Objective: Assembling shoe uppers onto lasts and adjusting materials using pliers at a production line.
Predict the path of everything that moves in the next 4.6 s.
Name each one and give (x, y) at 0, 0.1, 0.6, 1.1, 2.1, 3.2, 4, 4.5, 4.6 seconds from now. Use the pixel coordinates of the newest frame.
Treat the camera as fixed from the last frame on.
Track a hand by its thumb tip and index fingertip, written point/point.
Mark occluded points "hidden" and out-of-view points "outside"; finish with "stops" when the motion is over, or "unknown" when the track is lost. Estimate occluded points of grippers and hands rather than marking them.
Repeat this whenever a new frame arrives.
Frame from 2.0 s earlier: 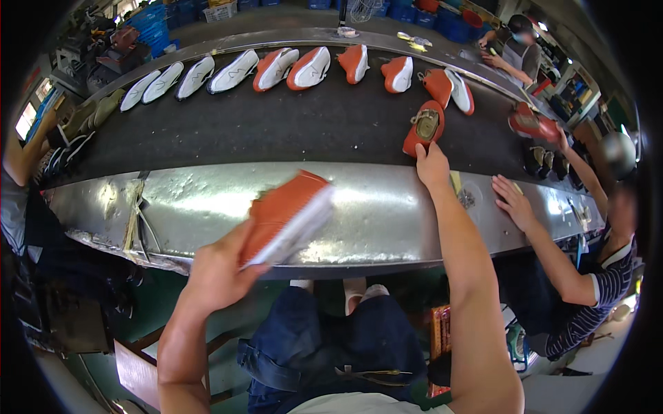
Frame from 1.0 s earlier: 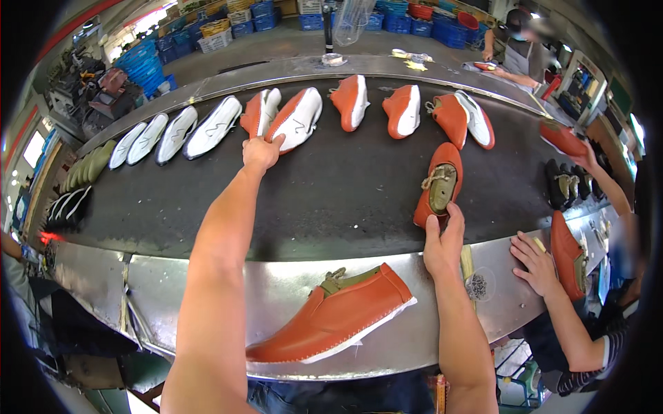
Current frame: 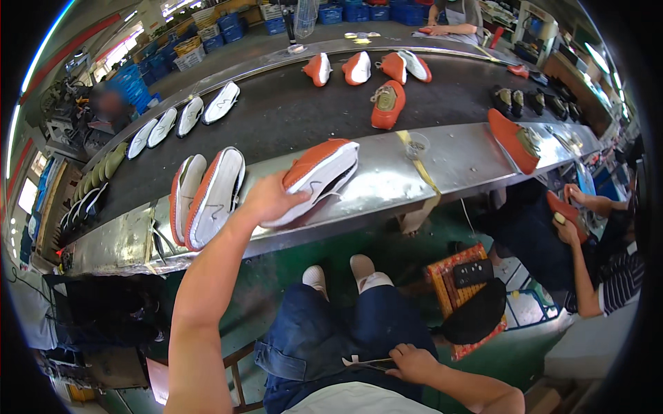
orange shoe on a green last: (316, 180) (321, 215) (361, 351) (358, 351) (331, 353) (339, 341) (352, 330) (384, 326) (381, 325)
metal lasting pliers: (371, 362) (374, 368) (428, 334) (407, 301) (370, 354) (361, 333) (374, 327) (409, 317) (407, 314)
left hand: (306, 204)/(293, 183) (305, 248)/(292, 221) (358, 358)/(349, 338) (361, 336)/(356, 329) (322, 362)/(319, 307) (325, 315)/(324, 298) (337, 343)/(323, 321) (355, 322)/(341, 299) (368, 333)/(354, 309)
right hand: (388, 373)/(394, 356) (391, 380)/(398, 362) (431, 356)/(423, 346) (398, 322)/(402, 314) (378, 377)/(371, 362) (373, 350)/(377, 346) (365, 328)/(367, 319) (395, 341)/(393, 327) (391, 341)/(390, 328)

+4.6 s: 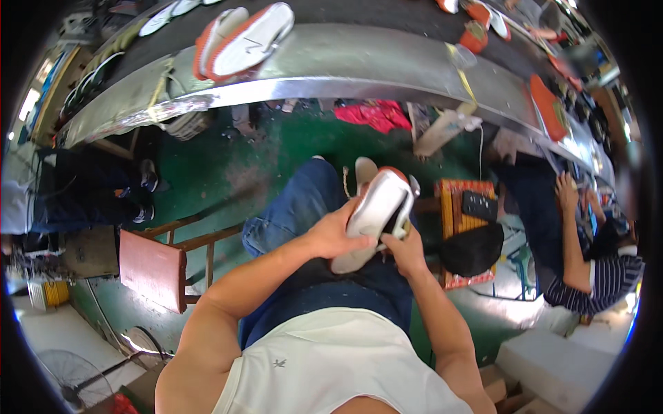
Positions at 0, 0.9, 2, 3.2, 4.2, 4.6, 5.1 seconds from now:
orange shoe on a green last: (375, 217) (369, 224) (367, 218) (371, 191) (364, 223) stops
metal lasting pliers: (405, 212) (387, 235) (399, 207) (422, 231) (385, 220) (380, 210) (379, 232)
left hand: (360, 218)/(352, 190) (350, 224)/(353, 209) (362, 226)/(367, 199) (371, 196)/(360, 150) (353, 209)/(346, 215) (350, 190)/(359, 194) (367, 197)/(368, 190)
right hand: (381, 238)/(383, 225) (411, 252)/(408, 242) (399, 229)/(402, 229) (416, 247)/(410, 248) (391, 240)/(396, 238) (387, 230)/(399, 230) (372, 240)/(370, 251)

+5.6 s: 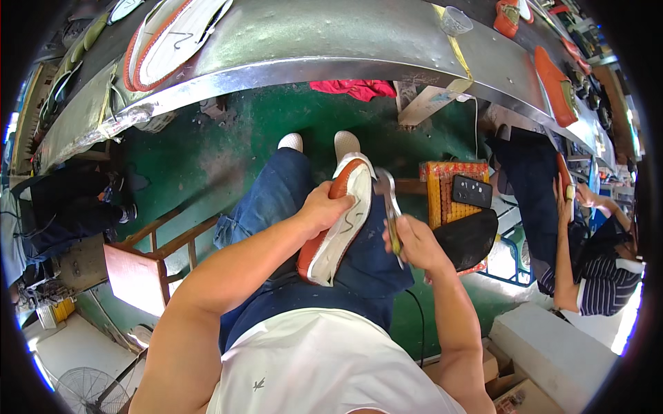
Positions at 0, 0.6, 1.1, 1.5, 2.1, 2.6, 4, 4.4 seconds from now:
orange shoe on a green last: (337, 219) (336, 224) (344, 225) (353, 224) (344, 227) (310, 132) outside outside
orange shoe with white insole: (181, 41) (181, 41) (181, 41) (181, 41) (181, 41) (181, 41) (198, 147) (302, 234)
metal lasting pliers: (392, 212) (367, 245) (368, 251) (371, 255) (355, 246) (374, 230) (377, 223) (351, 244)
left hand: (355, 201)/(346, 191) (357, 204)/(353, 194) (351, 227)/(345, 192) (348, 233)/(334, 194) (336, 261)/(320, 213) (269, 159)/(281, 115) (220, 178)/(170, 92) (295, 203)/(295, 159)
right hand: (394, 221)/(386, 233) (378, 262)/(384, 259) (374, 267)/(378, 268) (378, 269)/(385, 275) (363, 265)/(373, 266) (382, 235)/(371, 246) (371, 241)/(369, 238) (350, 271)/(349, 261)

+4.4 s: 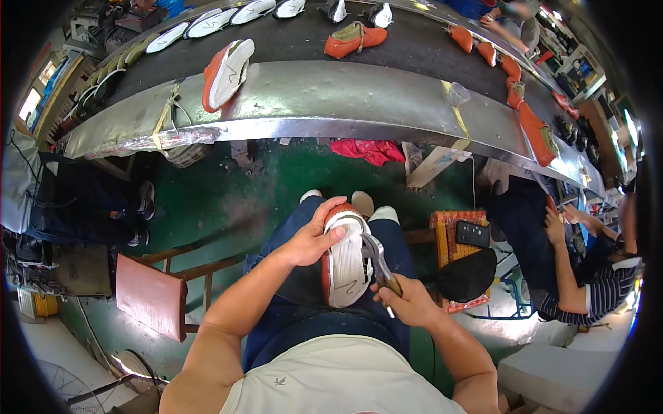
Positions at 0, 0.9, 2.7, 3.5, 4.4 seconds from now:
orange shoe with white insole: (345, 257) (344, 255) (377, 260) (371, 253) (365, 258)
metal lasting pliers: (381, 269) (369, 242) (393, 282) (389, 255) (387, 256)
left hand: (342, 229)/(340, 198) (337, 226)/(341, 204) (355, 290)/(355, 244) (361, 260)/(360, 237) (349, 282)/(346, 251)
right hand: (381, 291)/(378, 285) (372, 259)/(376, 250) (402, 296)/(403, 276) (397, 276)/(401, 262) (392, 274)/(395, 272)

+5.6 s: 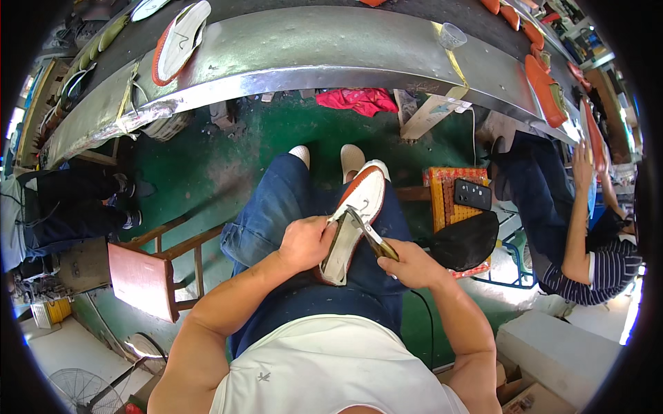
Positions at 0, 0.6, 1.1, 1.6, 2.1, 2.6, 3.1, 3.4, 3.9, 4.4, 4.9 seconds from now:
metal lasting pliers: (371, 235) (362, 224) (366, 217) (366, 226) (393, 209) (376, 198) (360, 245) (360, 254) (366, 265) (383, 263) (368, 248)
left hand: (334, 225)/(330, 229) (331, 198)/(350, 204) (340, 200)/(346, 188) (343, 197)/(347, 190) (357, 198)/(354, 197) (360, 206)/(355, 203) (361, 207)/(360, 204) (357, 207)/(355, 203) (357, 226)/(347, 197) (345, 248)/(331, 214) (337, 255)/(321, 207)
right hand: (380, 260)/(379, 255) (372, 244)/(381, 240) (367, 239)/(372, 244) (356, 237)/(355, 248) (395, 224)/(385, 234) (382, 214)/(388, 227) (375, 264)/(380, 244) (366, 269)/(372, 259) (377, 283)/(386, 282) (383, 276)/(381, 283) (373, 261)/(373, 268)

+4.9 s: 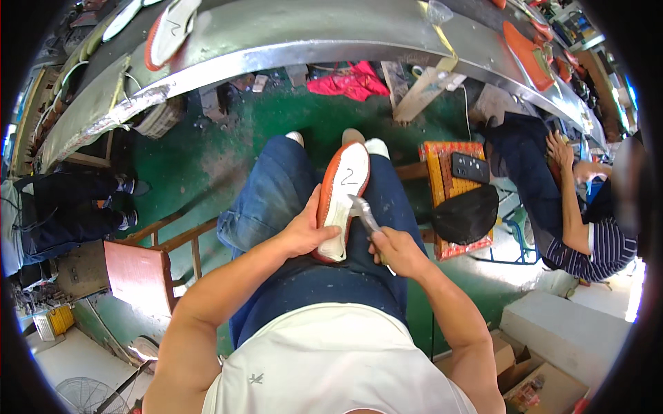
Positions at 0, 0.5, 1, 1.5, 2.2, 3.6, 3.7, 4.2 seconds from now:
orange shoe with white insole: (342, 200) (304, 81) (315, 81) (330, 88) (342, 193) outside outside outside
orange shoe with white insole: (172, 29) (172, 29) (172, 29) (172, 29) (172, 29) (172, 29) (172, 29) (187, 26)
metal lasting pliers: (370, 223) (365, 256) (366, 256) (366, 256) (366, 256) (378, 210) (378, 206) (381, 192)
left hand: (338, 232)/(319, 184) (264, 77)/(322, 78) (275, 78)/(328, 70) (298, 85)/(324, 81) (322, 171)/(336, 176) outside outside (204, 5)/outside
right hand: (375, 235)/(376, 244) (376, 261)/(386, 243) (325, 159)/(349, 84) (358, 71)/(324, 84) (359, 179)/(335, 181) (383, 222)/(390, 213) (387, 225)/(393, 216) (394, 210)/(397, 207)

